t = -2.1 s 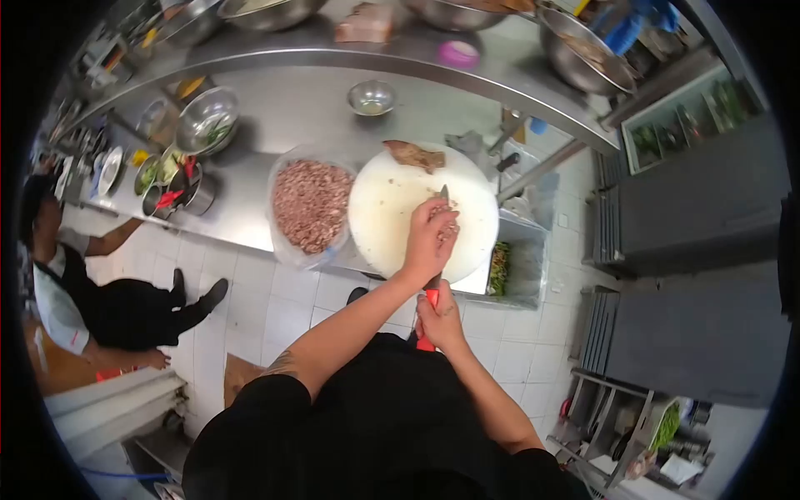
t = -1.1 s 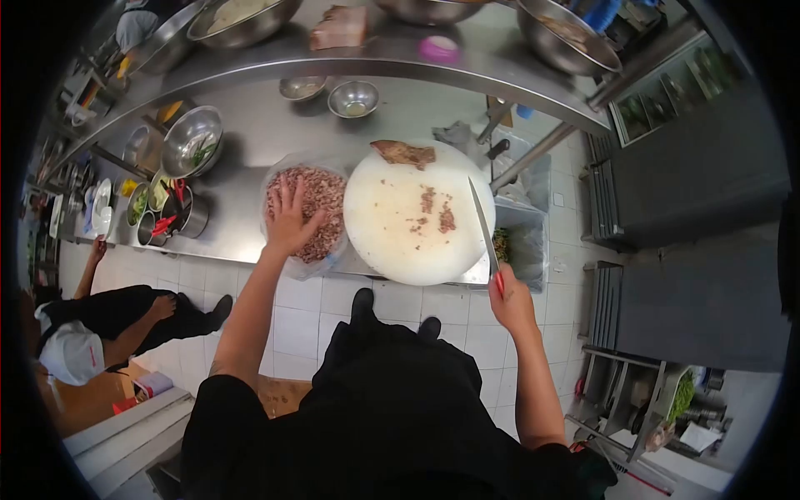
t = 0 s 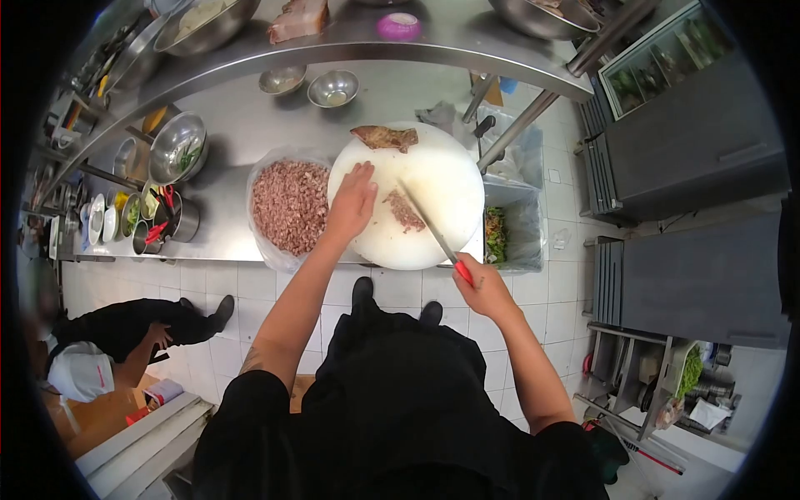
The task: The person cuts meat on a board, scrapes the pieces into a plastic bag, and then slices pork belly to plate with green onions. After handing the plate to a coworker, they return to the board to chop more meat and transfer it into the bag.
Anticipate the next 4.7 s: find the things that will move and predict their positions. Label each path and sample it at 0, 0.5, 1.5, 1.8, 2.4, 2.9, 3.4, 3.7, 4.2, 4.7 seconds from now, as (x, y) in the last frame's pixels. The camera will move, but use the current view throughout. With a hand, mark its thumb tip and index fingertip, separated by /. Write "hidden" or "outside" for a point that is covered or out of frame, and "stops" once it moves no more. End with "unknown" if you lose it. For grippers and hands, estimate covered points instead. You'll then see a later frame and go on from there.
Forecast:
red-handled knife: (436, 232) (406, 256) (433, 209) (446, 216) (442, 219) (471, 200) (475, 199) (450, 201) stops
piece of cooked pork: (385, 137) (385, 137) (385, 137) (385, 137) (385, 137) (389, 137) (394, 199) (404, 208) (407, 210) (404, 198)
left hand: (374, 185)/(371, 167) (424, 201)/(417, 179) (324, 144)/(329, 125) (303, 160)/(306, 156) (283, 134)/(291, 114) (392, 151)/(398, 125) (376, 200)/(365, 159) (393, 226)/(409, 200) (409, 224)/(402, 193) (409, 216)/(403, 180)
right hand: (457, 272)/(456, 256) (399, 274)/(401, 277) (457, 252)/(459, 227) (464, 264)/(467, 240) (452, 267)/(459, 249) (485, 243)/(489, 233) (499, 238)/(498, 227) (475, 236)/(474, 224) (475, 235)/(477, 229) (473, 239)/(479, 235)

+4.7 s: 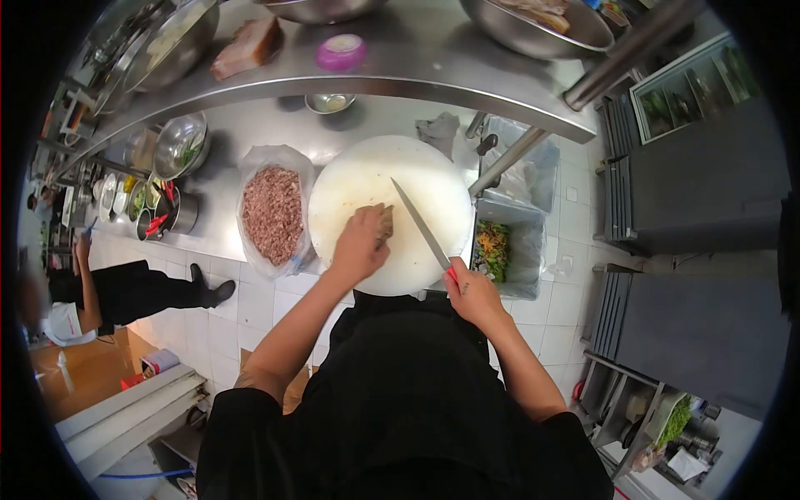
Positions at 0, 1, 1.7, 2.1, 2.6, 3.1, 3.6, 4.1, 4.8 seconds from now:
red-handled knife: (429, 235) (429, 241) (435, 264) (405, 234) (431, 259) (426, 258) (404, 236) (422, 257) (398, 233)
piece of cooked pork: (381, 222) (386, 236) (382, 233) (380, 233) (382, 231) (382, 231) (382, 231) (390, 239) (390, 234)
left hand: (385, 242)/(381, 204) (384, 256)/(393, 243) (386, 248)/(393, 238) (384, 248)/(391, 238) (385, 245)/(391, 238) (384, 246)/(389, 240) (365, 245)/(377, 236) (377, 247)/(386, 243) (372, 245)/(381, 239)
right hand: (446, 275)/(455, 271) (452, 278)/(457, 274) (460, 298)/(466, 292) (432, 266)/(440, 261) (455, 292)/(462, 286) (454, 291)/(461, 281) (432, 269)/(438, 260) (454, 295)/(461, 287) (425, 263)/(431, 256)

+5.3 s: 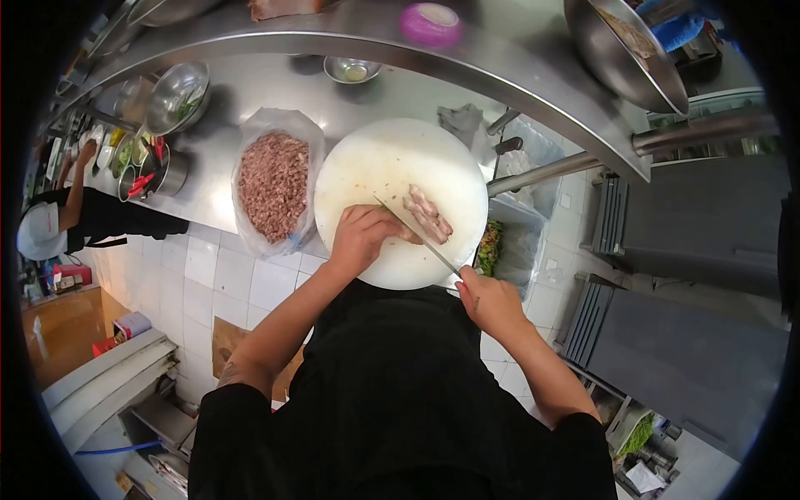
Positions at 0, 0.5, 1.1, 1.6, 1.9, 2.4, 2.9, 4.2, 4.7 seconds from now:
red-handled knife: (434, 250) (426, 239) (422, 243) (432, 253) (455, 252) (433, 243) (432, 253) (415, 241) (426, 245)
right hand: (459, 285)/(467, 279) (453, 274)/(460, 269) (446, 278)/(454, 271) (459, 292)/(463, 284) (465, 281)/(469, 283) (453, 284)/(462, 281) (455, 295)/(464, 290) (444, 276)/(450, 271) (452, 283)/(457, 271)

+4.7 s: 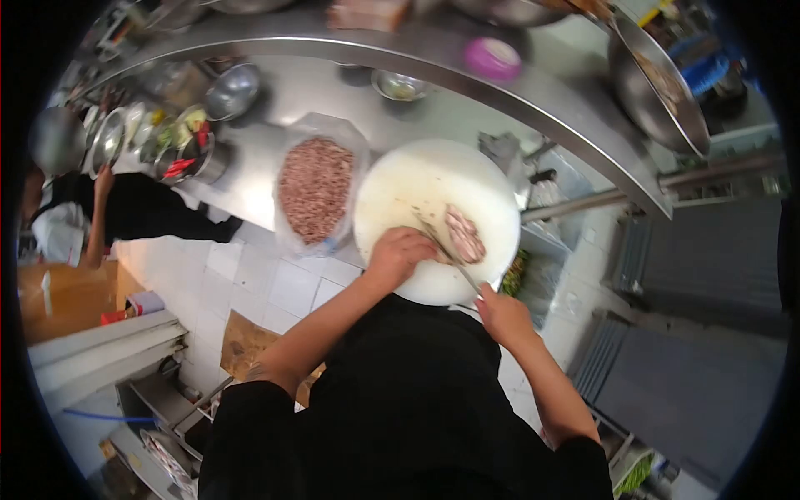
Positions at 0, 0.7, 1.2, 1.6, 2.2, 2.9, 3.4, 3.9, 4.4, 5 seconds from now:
red-handled knife: (458, 264) (463, 265) (467, 292) (442, 255) (446, 253) (466, 256) stops
right hand: (479, 302)/(484, 292) (476, 304)/(483, 298) (485, 333)/(495, 329) (462, 297)/(471, 295) (467, 298)/(475, 290) stops

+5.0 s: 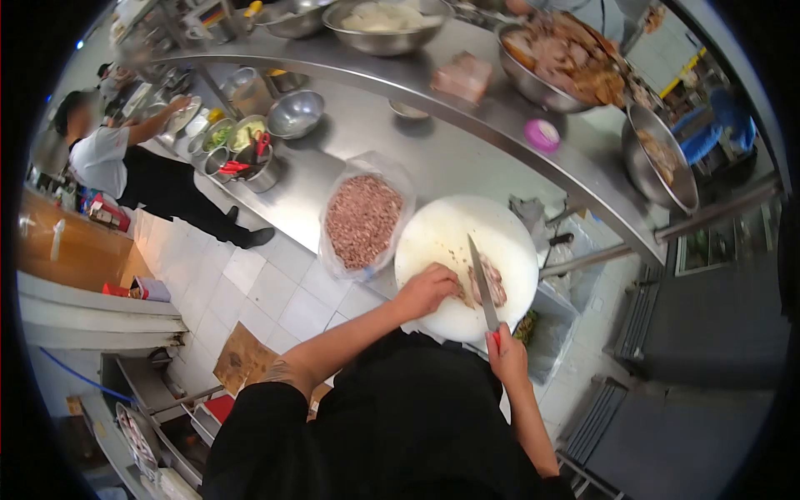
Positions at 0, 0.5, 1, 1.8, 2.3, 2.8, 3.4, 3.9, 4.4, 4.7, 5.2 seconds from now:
red-handled knife: (486, 296) (485, 318) (484, 323) (481, 313) (465, 291) (484, 315) (471, 302) (478, 311) (460, 289) (487, 293) (481, 307)
right hand: (488, 335)/(496, 333) (497, 357)/(505, 355) (492, 362)/(501, 361) (496, 349)/(503, 346) (476, 328)/(485, 324) (499, 351)/(506, 347) (483, 340)/(491, 334) (493, 349)/(502, 345) (469, 326)/(478, 320) (491, 332)/(497, 334) (494, 350)/(500, 329)

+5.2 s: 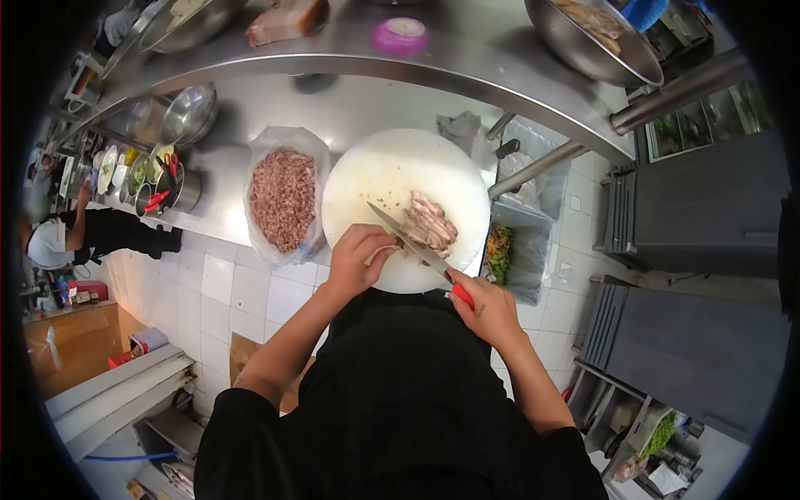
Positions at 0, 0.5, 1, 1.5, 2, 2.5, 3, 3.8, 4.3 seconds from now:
red-handled knife: (424, 254) (417, 268) (452, 225) (470, 229) (473, 239) (476, 234) (473, 233) (454, 227) (444, 227)
left hand: (390, 254)/(393, 239) (398, 274)/(402, 254) (396, 258)/(398, 251) (436, 275)/(444, 257) (407, 255)/(413, 240) (451, 254)/(440, 205) (440, 258)/(449, 236) (423, 250)/(436, 233) (422, 251)/(433, 233)
right hand: (454, 297)/(452, 272) (451, 303)/(446, 280) (470, 272)/(474, 247) (481, 277)/(488, 255) (485, 284)/(490, 268) (488, 276)/(494, 263) (483, 278)/(489, 264) (478, 264)/(487, 260) (468, 261)/(477, 258)

